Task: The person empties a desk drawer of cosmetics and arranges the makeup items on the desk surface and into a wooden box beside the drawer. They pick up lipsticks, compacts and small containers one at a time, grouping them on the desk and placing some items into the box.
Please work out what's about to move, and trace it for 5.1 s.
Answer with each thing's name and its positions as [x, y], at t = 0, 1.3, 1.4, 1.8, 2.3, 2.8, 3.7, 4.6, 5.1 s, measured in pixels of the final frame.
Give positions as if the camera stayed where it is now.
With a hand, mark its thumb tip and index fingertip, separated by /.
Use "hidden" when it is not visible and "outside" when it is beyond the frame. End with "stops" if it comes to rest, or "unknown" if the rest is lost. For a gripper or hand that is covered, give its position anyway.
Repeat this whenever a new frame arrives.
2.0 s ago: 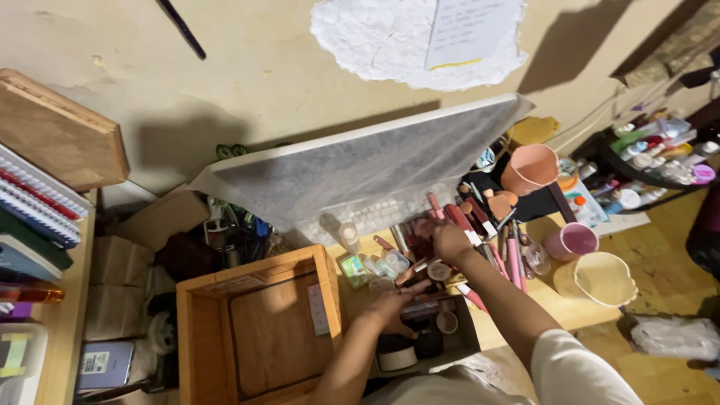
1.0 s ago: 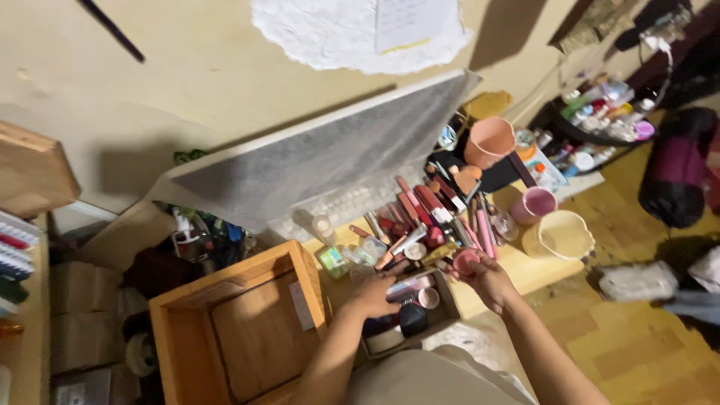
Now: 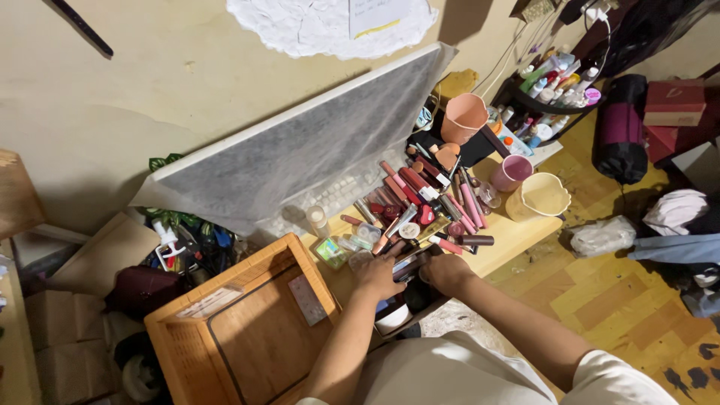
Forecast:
small dark red pot: [425, 215] [425, 215] [425, 215] [423, 214] [439, 273] hidden hidden hidden hidden
right hand: [433, 276]/[436, 279] [428, 223]/[417, 200] [422, 227]/[409, 202] [424, 227]/[420, 217] [446, 280]/[437, 269] [429, 284]/[427, 281] [427, 282]/[423, 276] [432, 282]/[430, 281] [432, 284]/[425, 270]

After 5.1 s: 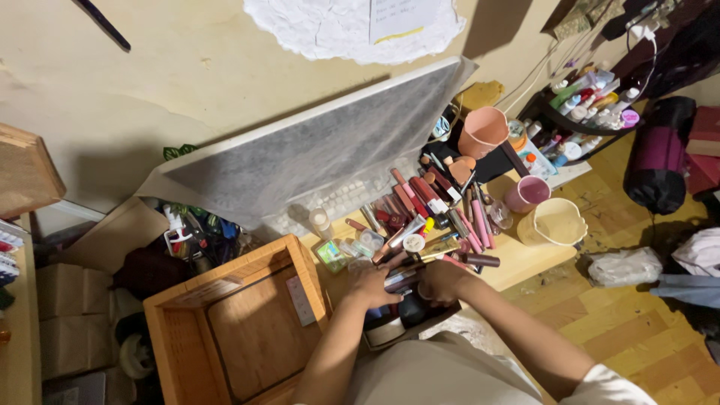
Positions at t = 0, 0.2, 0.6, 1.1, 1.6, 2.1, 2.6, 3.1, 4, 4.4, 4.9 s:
round pot with white rim: [414, 242] [414, 242] [411, 244] [423, 235] [427, 287] [427, 288] [427, 289] hidden hidden [429, 289] [429, 289]
left hand: [400, 301]/[385, 268] [400, 302]/[385, 272] [401, 306]/[388, 272] [401, 305]/[388, 269] [401, 300]/[398, 259] [404, 297]/[390, 263] [403, 297]/[389, 264] [404, 295]/[405, 249] [399, 299]/[397, 256] [395, 271]/[384, 256] [380, 267]/[376, 252]
right hand: [433, 298]/[429, 282] [434, 256]/[433, 254] [405, 246]/[414, 232] [421, 240]/[420, 232] [433, 294]/[427, 281] [429, 281]/[428, 273] [433, 282]/[426, 276] [424, 289]/[429, 293] [422, 291]/[428, 293] [461, 250]/[464, 243] [447, 254]/[460, 242]

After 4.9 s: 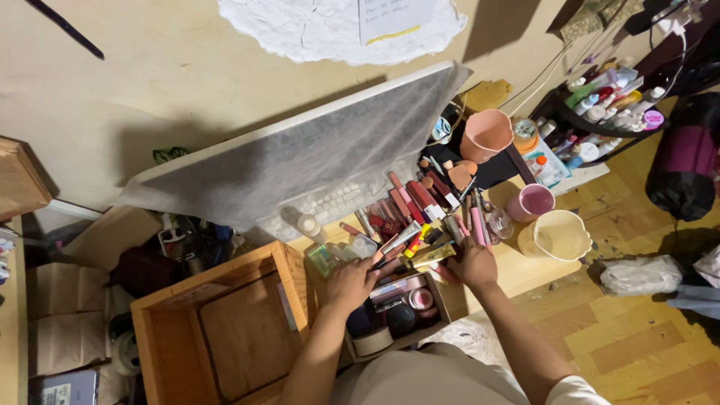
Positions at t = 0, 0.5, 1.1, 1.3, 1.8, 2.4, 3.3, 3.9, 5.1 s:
red round compact: hidden [475, 249] [472, 272] [472, 281] [434, 298] [409, 317] [403, 327] [403, 327] hidden
left hand: [376, 271]/[373, 256] [379, 270]/[375, 260] [403, 283]/[400, 262] [407, 302]/[403, 269] [400, 302]/[399, 275] [399, 303]/[400, 270] [385, 272]/[381, 259] [369, 273]/[370, 262] [391, 277]/[395, 263]
right hand: [446, 259]/[461, 247] [491, 251]/[471, 234] [470, 278]/[477, 261] [459, 285]/[466, 267] [435, 304]/[437, 289] [412, 325]/[417, 311] [494, 227]/[491, 227] [429, 254]/[427, 233] [414, 320]/[410, 308]

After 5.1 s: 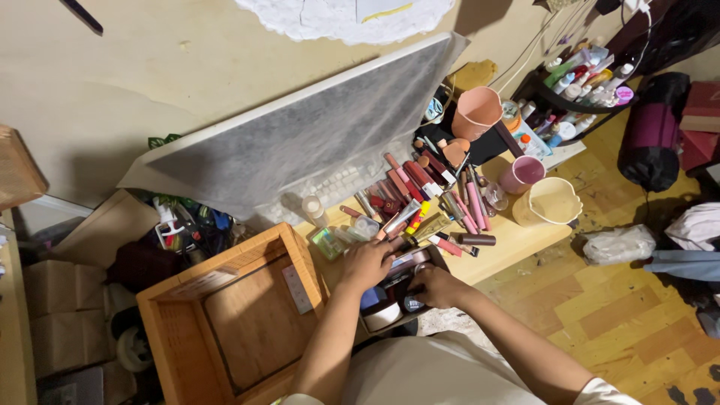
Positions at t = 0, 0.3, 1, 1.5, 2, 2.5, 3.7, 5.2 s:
clear round powder container: [495, 197] [495, 197] [495, 197] [495, 197] [495, 197] [495, 197] [478, 192] [491, 233]
left hand: [392, 258]/[395, 244] [393, 256]/[395, 246] [385, 253]/[383, 249] [374, 254]/[373, 243] [369, 260]/[371, 247] [371, 261]/[372, 247] [371, 260]/[369, 252] [341, 259]/[338, 250]
right hand: [416, 299]/[411, 289] [411, 305]/[404, 294] [440, 255]/[436, 250] [437, 226]/[436, 215] [379, 223]/[374, 199] [399, 222]/[393, 202] [474, 210]/[473, 193] [501, 234]/[506, 233]

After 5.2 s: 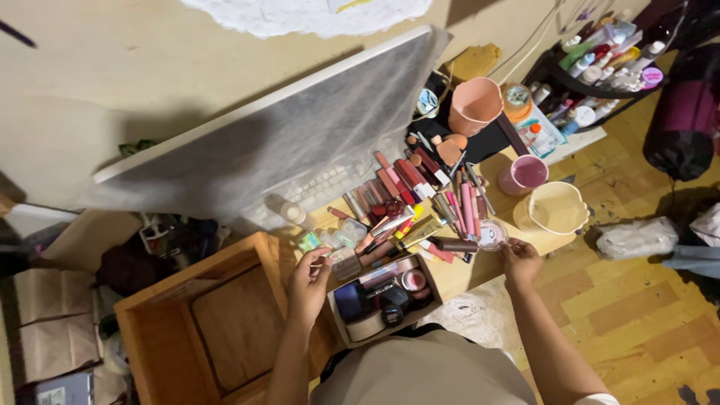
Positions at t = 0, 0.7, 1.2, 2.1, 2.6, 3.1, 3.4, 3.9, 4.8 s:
small cardboard box: [385, 300] [388, 298] [405, 272] [280, 277] [210, 332] [229, 315] [220, 328] [226, 331] [218, 341]
left hand: [330, 261]/[327, 251] [330, 245]/[331, 238] [332, 237]/[322, 221] [256, 263]/[269, 252] [178, 298]/[183, 278] [183, 303]/[180, 285] [193, 304]/[192, 286] [193, 308]/[196, 288] [195, 310]/[197, 294]
right hand: [504, 232]/[509, 232] [425, 262]/[420, 241] [462, 256]/[452, 232] [371, 204]/[353, 208] [299, 269]/[284, 244] [302, 269]/[303, 263] [293, 296]/[296, 269] [286, 294]/[287, 271] [280, 293]/[271, 268]

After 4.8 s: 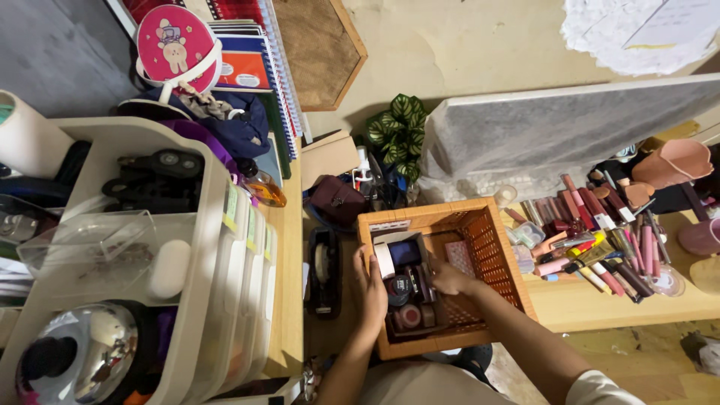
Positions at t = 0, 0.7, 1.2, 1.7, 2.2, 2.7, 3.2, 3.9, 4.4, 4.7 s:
flat pink eyelash pack: [459, 259] [459, 259] [459, 259] [459, 259] [456, 261] [437, 258] [406, 256] [384, 268] [381, 258] [379, 260]
left hand: [372, 257]/[367, 246] [378, 256]/[369, 245] [379, 257]/[369, 245] [379, 257]/[371, 245] [370, 258]/[366, 247] [357, 268]/[355, 255] [394, 279]/[375, 257] [349, 269]/[333, 256] [354, 269]/[341, 256] [353, 271]/[341, 258]
right hand: [419, 276]/[412, 252] [401, 250]/[405, 249] [404, 262]/[404, 247] [447, 245]/[450, 242] [449, 264]/[454, 260] [446, 256]/[437, 243] [412, 275]/[410, 252] [373, 280]/[370, 258] [375, 281]/[372, 264] [369, 287]/[368, 249]

